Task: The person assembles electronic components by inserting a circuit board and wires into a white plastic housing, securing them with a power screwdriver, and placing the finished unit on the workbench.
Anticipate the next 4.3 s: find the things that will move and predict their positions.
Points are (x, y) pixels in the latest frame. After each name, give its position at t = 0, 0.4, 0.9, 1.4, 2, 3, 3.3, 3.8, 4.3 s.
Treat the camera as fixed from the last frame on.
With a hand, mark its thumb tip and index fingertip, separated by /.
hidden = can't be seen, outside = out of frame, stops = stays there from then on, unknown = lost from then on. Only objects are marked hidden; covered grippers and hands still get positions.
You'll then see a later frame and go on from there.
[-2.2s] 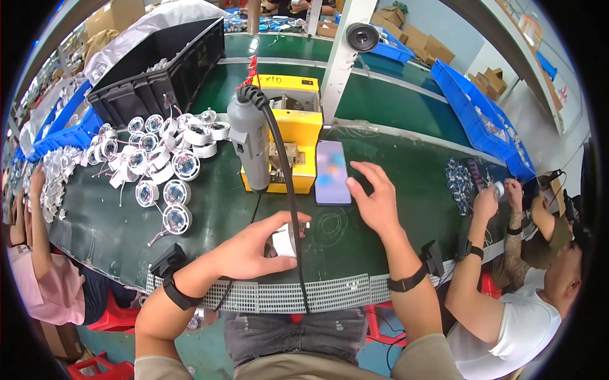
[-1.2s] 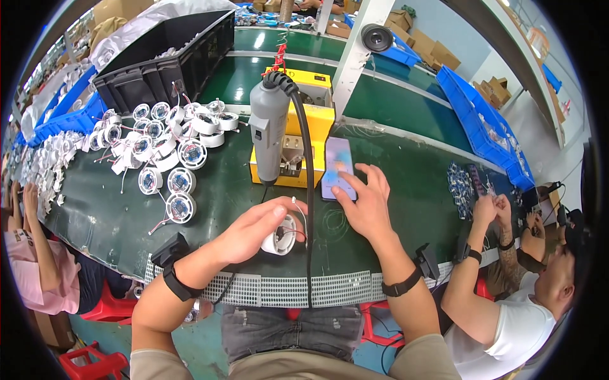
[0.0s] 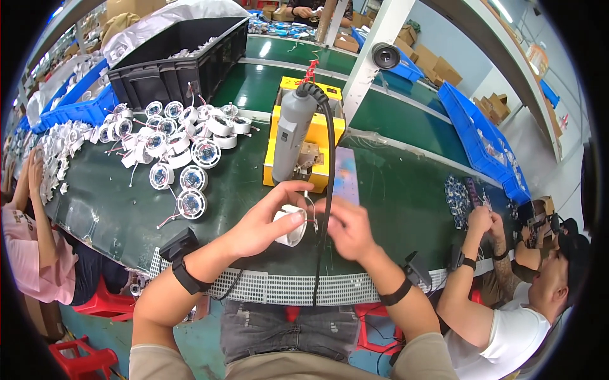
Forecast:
gray electric screwdriver: (292, 131) (292, 131) (292, 131) (292, 131) (292, 131) (292, 131) (295, 133) (369, 111) (357, 109)
white round housing with circuit board: (290, 226) (295, 220) (296, 220) (294, 222) (293, 207) (311, 219) (297, 215) (297, 212) (295, 210)
left hand: (302, 213)/(311, 190) (294, 205)/(310, 203) (287, 194)/(310, 203) (289, 195)/(309, 202) (284, 190)/(299, 180) (311, 221)/(315, 194) (302, 208)/(310, 198) (297, 207)/(301, 201) (295, 205)/(300, 200)
right hand: (322, 218)/(321, 203) (325, 219)/(321, 222) (316, 230)/(318, 234) (307, 237)/(313, 241) (329, 214)/(332, 205) (316, 220)/(321, 203) (290, 183)/(311, 140) (349, 110)/(356, 90) (332, 119)/(339, 102)

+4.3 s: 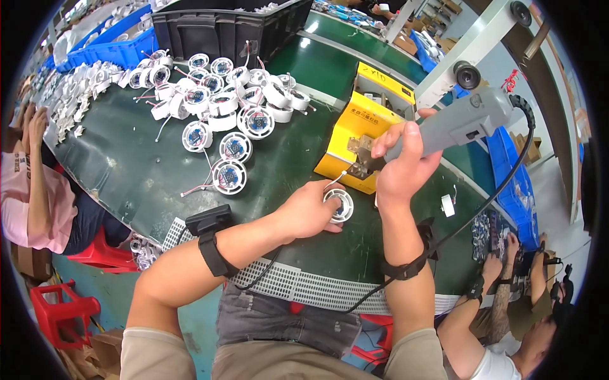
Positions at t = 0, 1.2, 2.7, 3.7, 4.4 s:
gray electric screwdriver: (447, 126) (416, 179) (380, 131) stops
white round housing with circuit board: (338, 205) (328, 206) (259, 157) stops
white round housing with circuit board: (447, 204) (447, 204) (345, 232) (342, 231) (352, 211)
left hand: (340, 200)/(344, 195) (335, 199)/(337, 195) (356, 205)/(369, 220) (354, 199)/(363, 219) (352, 185)/(372, 190)
right hand: (414, 126)/(421, 109) (375, 190)/(381, 157) (371, 238)/(368, 232) (355, 246)/(357, 246) (377, 239)/(388, 227)

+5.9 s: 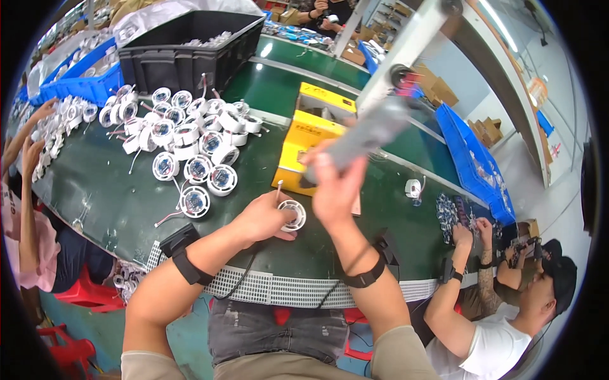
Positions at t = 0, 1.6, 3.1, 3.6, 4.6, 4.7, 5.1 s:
gray electric screwdriver: (360, 139) (370, 169) (322, 143) stops
white round housing with circuit board: (291, 216) (294, 211) (236, 168) stops
white round housing with circuit board: (413, 188) (413, 188) (364, 216) (329, 252) (316, 247) (319, 245) (325, 237)
left hand: (298, 213)/(296, 206) (295, 205)/(300, 202) (313, 256)/(325, 235) (311, 266)/(344, 253) (316, 223)/(332, 235) (318, 224)/(334, 233) (321, 224)/(334, 221)
right hand: (322, 156)/(350, 124) (343, 173)/(347, 149) (357, 222)/(361, 202) (350, 247)/(333, 249) (331, 257)/(332, 265) (337, 253)/(337, 260) (354, 246)/(361, 239)

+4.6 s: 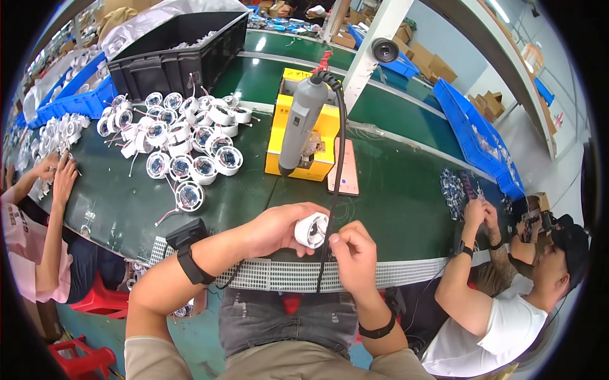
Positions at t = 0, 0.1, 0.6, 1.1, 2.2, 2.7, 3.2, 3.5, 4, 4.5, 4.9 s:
gray electric screwdriver: (302, 122) (302, 122) (302, 122) (302, 122) (305, 117) (372, 97) (371, 125) (362, 143) (356, 138) (263, 116) (263, 116)
white round housing with circuit board: (311, 230) (314, 228) (319, 219) (318, 219) (297, 205) (298, 203) (296, 198) (294, 199) (295, 199) (220, 144) (209, 144)
left hand: (311, 206)/(329, 217) (312, 206)/(331, 215) (315, 206)/(330, 202) (310, 205)/(327, 200) (303, 201)/(307, 194) (298, 198)/(302, 192) (295, 192)/(299, 188) (295, 194)/(300, 190) (295, 194)/(300, 190) (225, 158)/(220, 128) (228, 145)/(221, 124)
right hand: (330, 239)/(332, 248) (335, 234)/(336, 243) (352, 226)/(358, 219) (329, 226)/(332, 214) (290, 142)/(311, 112) (346, 97)/(352, 84) (344, 121)/(346, 109) (336, 142)/(336, 128) (321, 148)/(325, 134) (373, 145)/(375, 128) (403, 168)/(419, 160)

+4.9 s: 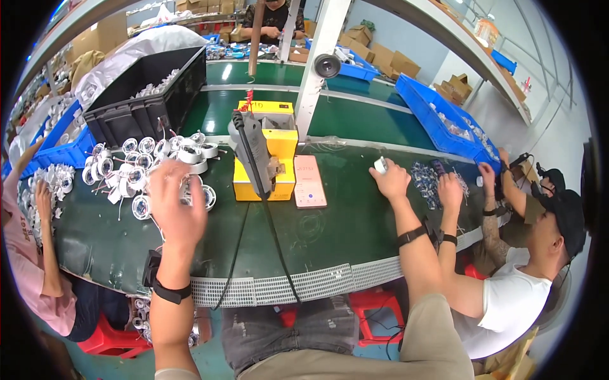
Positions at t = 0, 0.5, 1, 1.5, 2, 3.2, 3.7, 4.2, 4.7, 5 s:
gray electric screwdriver: (251, 152) (251, 152) (251, 152) (251, 152) (251, 152) (251, 152) (246, 150) (308, 115) (313, 130) (312, 149)
white round housing with circuit board: (381, 166) (276, 233) (267, 226) (270, 225) (274, 227) (281, 226) (266, 225) (270, 223) (265, 219) (265, 219)
left hand: (197, 183)/(187, 166) (265, 218)/(285, 222) (272, 232)/(273, 209) (259, 210)/(278, 209) (264, 213)/(280, 205) (276, 231)/(282, 199) (269, 221)/(270, 212) (268, 217)/(270, 208) (264, 215)/(268, 208) (263, 213)/(268, 207)
right hand: (371, 171)/(385, 161) (279, 253)/(273, 215) (291, 226)/(287, 225) (288, 224)/(293, 228) (285, 227)/(289, 223) (285, 222)/(290, 210) (239, 175)/(257, 140) (284, 121)/(292, 107) (283, 139)/(287, 126) (283, 163)/(286, 146)

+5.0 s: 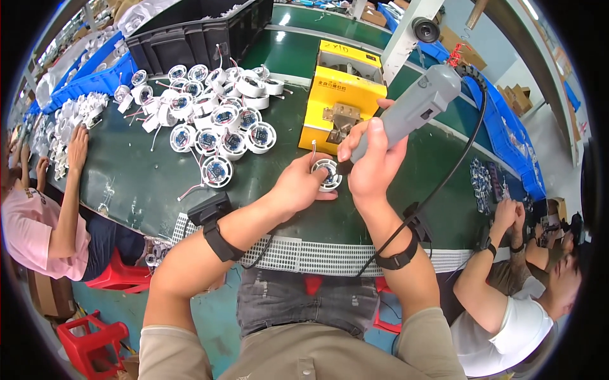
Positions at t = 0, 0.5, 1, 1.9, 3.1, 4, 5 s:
gray electric screwdriver: (407, 112) (402, 118) (340, 94) stops
white round housing with circuit board: (326, 175) (328, 174) (267, 132) hidden (259, 135) stops
white round housing with circuit board: hidden (464, 156) (464, 156) (443, 147) (344, 202) (338, 189) (345, 176)
left hand: (327, 168)/(331, 162) (329, 169)/(335, 163) (272, 135)/(267, 117) (242, 133)/(259, 98) (344, 177)/(343, 185) (323, 155)/(340, 173) (329, 155)/(345, 155)
right hand: (376, 119)/(379, 100) (362, 128)/(366, 111) (401, 132)/(401, 118) (437, 148)/(446, 133) (378, 166)/(377, 156) (358, 184)/(353, 190) (370, 180)/(370, 173)

